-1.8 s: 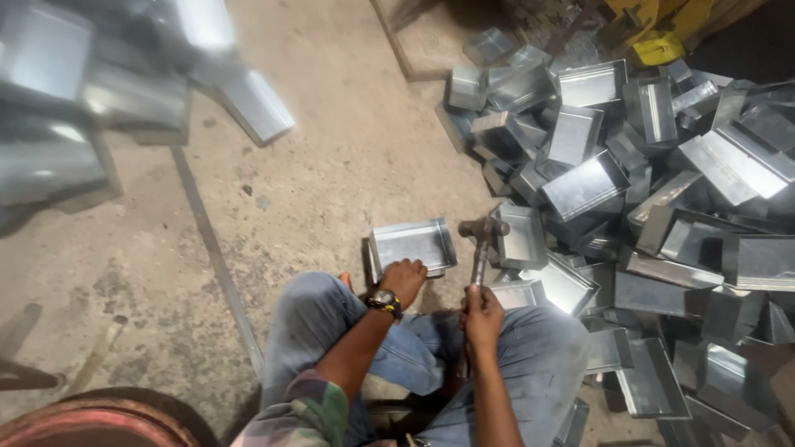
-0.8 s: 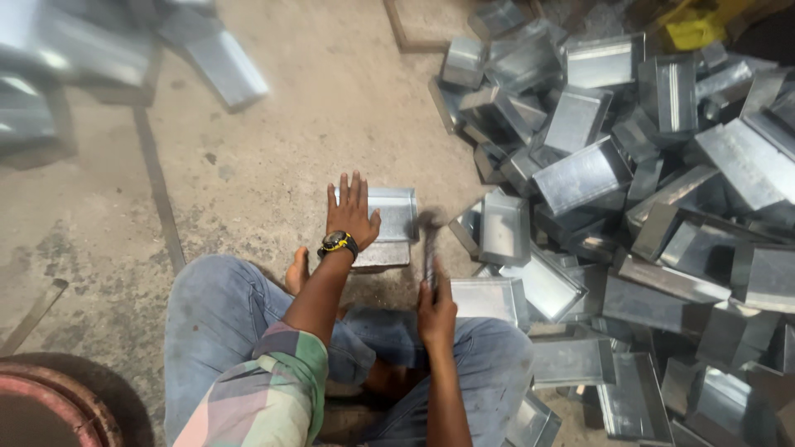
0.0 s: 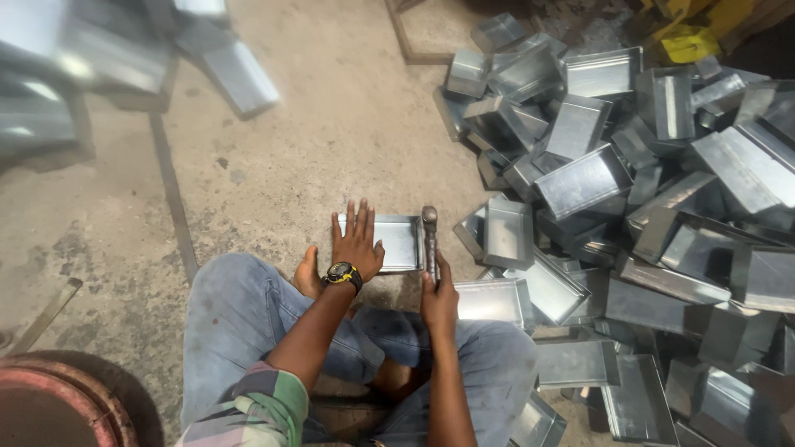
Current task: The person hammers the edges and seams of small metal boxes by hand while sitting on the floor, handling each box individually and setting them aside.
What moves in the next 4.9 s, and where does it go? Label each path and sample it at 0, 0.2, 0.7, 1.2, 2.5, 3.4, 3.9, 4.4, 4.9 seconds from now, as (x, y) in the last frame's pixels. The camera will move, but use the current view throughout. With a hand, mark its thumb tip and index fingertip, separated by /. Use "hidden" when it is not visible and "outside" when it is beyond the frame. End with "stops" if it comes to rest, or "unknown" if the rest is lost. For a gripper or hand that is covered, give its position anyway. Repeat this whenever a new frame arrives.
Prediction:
ball-peen hammer: (430, 248) (457, 262) (473, 266) (441, 269) (456, 257) (452, 264) (453, 268) (469, 270) (390, 260)
small sheet-metal box: (379, 242) (381, 246) (376, 235) (375, 230) (381, 244) (374, 236) (374, 239) (404, 237) (410, 242)
left hand: (378, 247)/(367, 209) (373, 232)/(366, 221) (396, 248)/(379, 203) (393, 244)/(378, 199) (371, 217)/(373, 213) (381, 240)/(374, 223) (378, 237)/(376, 224) (369, 251)/(368, 233) (372, 253)/(368, 239)
right hand: (428, 274)/(442, 252) (446, 286)/(461, 268) (463, 292)/(479, 270) (437, 296)/(449, 272) (450, 285)/(460, 265) (447, 291)/(459, 267) (446, 296)/(454, 270) (459, 302)/(475, 269) (404, 296)/(408, 258)

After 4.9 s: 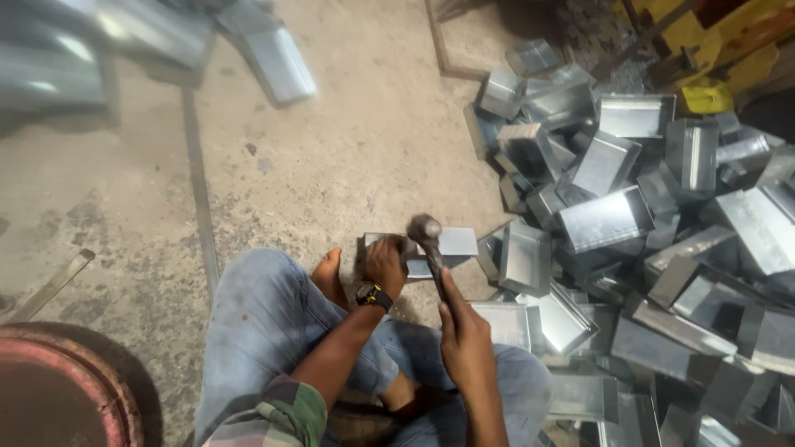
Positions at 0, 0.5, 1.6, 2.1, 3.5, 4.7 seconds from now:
ball-peen hammer: (436, 266) (449, 283) (498, 271) (491, 297) (478, 275) (465, 271)
small sheet-metal box: (439, 250) (441, 251) (405, 251) (419, 237) (418, 245) (395, 246)
left hand: (398, 255)/(397, 240) (398, 256)/(401, 244) (370, 253)/(375, 234) (405, 240)/(420, 224) (408, 235)/(419, 211) (402, 243)/(405, 235)
right hand: (445, 303)/(454, 266) (441, 321)/(455, 292) (487, 304)/(499, 274) (485, 327)/(501, 302) (475, 309)/(488, 280) (460, 294)/(473, 273)

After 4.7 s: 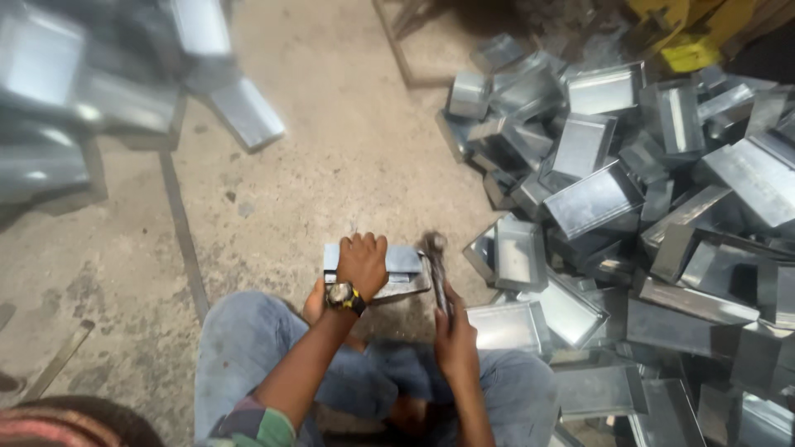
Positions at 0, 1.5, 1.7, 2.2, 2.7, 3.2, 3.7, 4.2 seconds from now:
ball-peen hammer: (440, 278) (393, 276) (428, 284) (451, 285) (510, 294) (439, 294) (441, 289) (453, 293)
small sheet-metal box: (373, 263) (407, 252) (405, 252) (395, 255) (385, 258) (386, 261) (389, 262) (391, 255)
left hand: (379, 260)/(380, 250) (374, 268)/(366, 251) (376, 269)/(368, 253) (360, 260)/(360, 240) stops
right hand: (438, 303)/(448, 279) (406, 313)/(408, 277) (428, 327)/(442, 293) (447, 323)/(459, 294) (500, 340)/(525, 304) (446, 333)/(453, 298) (444, 326)/(454, 294) (451, 329)/(465, 298)

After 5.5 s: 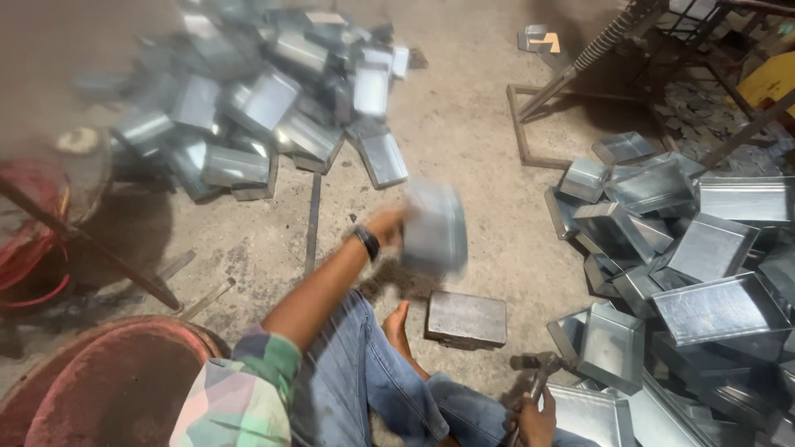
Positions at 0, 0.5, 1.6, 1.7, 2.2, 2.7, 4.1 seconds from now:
ball-peen hammer: (535, 387) (508, 390) (563, 375) (564, 374) (559, 374) (553, 366) (550, 374)
small sheet-metal box: (588, 416) (588, 416) (601, 404) (606, 393) (478, 310) (485, 294) (479, 293)
left hand: (409, 192)/(417, 205) (418, 249)/(416, 263) (543, 382)/(537, 381) (542, 354)/(534, 353) (433, 288)/(417, 276) (474, 305)/(468, 268) (482, 321)/(472, 277)
right hand: (523, 391)/(541, 382) (501, 387)/(518, 380) (531, 381)/(570, 379) (532, 384)/(571, 381) (538, 394)/(563, 378) (528, 387)/(556, 373) (534, 400)/(559, 384)

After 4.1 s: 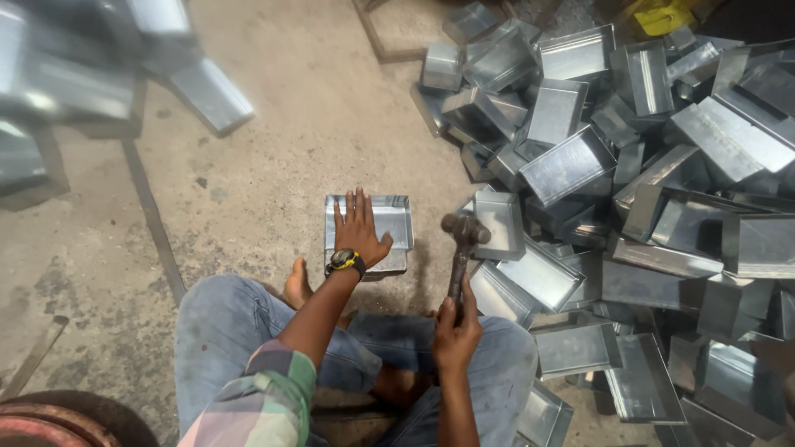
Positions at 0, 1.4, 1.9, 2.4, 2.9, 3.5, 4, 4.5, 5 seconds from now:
ball-peen hammer: (458, 269) (494, 276) (433, 257) (427, 257) (451, 261) (427, 250) (391, 267) (394, 266) (396, 255)
small sheet-metal box: (369, 223) (366, 237) (364, 238) (364, 238) (364, 243) (375, 237) stops
left hand: (388, 237)/(365, 196) (366, 234)/(372, 222) (367, 236)/(369, 223) (366, 238)/(366, 226) (366, 239)/(367, 225) (328, 247)/(324, 227) (343, 255)/(329, 226) (344, 255)/(330, 227) (336, 247)/(326, 227)
right hand: (449, 298)/(467, 276) (475, 305)/(498, 281) (439, 281)/(447, 271) (430, 283)/(438, 270) (445, 285)/(450, 272) (419, 280)/(424, 276) (380, 295)/(388, 280) (382, 291)/(392, 278) (392, 283)/(402, 286)

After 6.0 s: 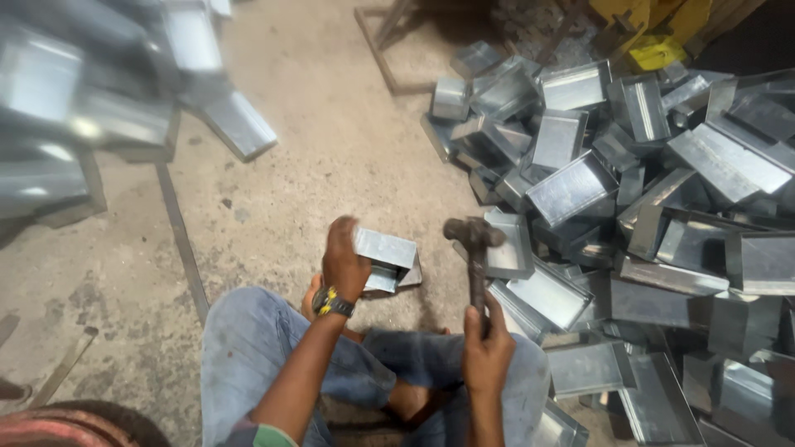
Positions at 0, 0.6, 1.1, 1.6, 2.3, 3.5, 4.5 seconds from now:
ball-peen hammer: (477, 273) (635, 362) (471, 297) (446, 299) (462, 303) hidden (462, 298)
small sheet-metal box: (380, 257) (379, 275) (378, 272) (382, 273) (372, 304) hidden hidden
small sheet-metal box: (508, 243) (508, 243) (508, 243) (508, 243) (508, 243) (504, 260) (383, 276)
left hand: (358, 250)/(355, 223) (383, 268)/(383, 263) (379, 266)/(380, 262) (386, 268)/(386, 260) (355, 295)/(347, 284) (483, 309)/(486, 290) (390, 279)/(371, 246)
right hand: (469, 309)/(483, 294) (551, 352)/(567, 320) (462, 333)/(471, 317) (440, 329)/(447, 320) (452, 313)/(455, 315) (391, 357)/(413, 357) (456, 334)/(467, 314)

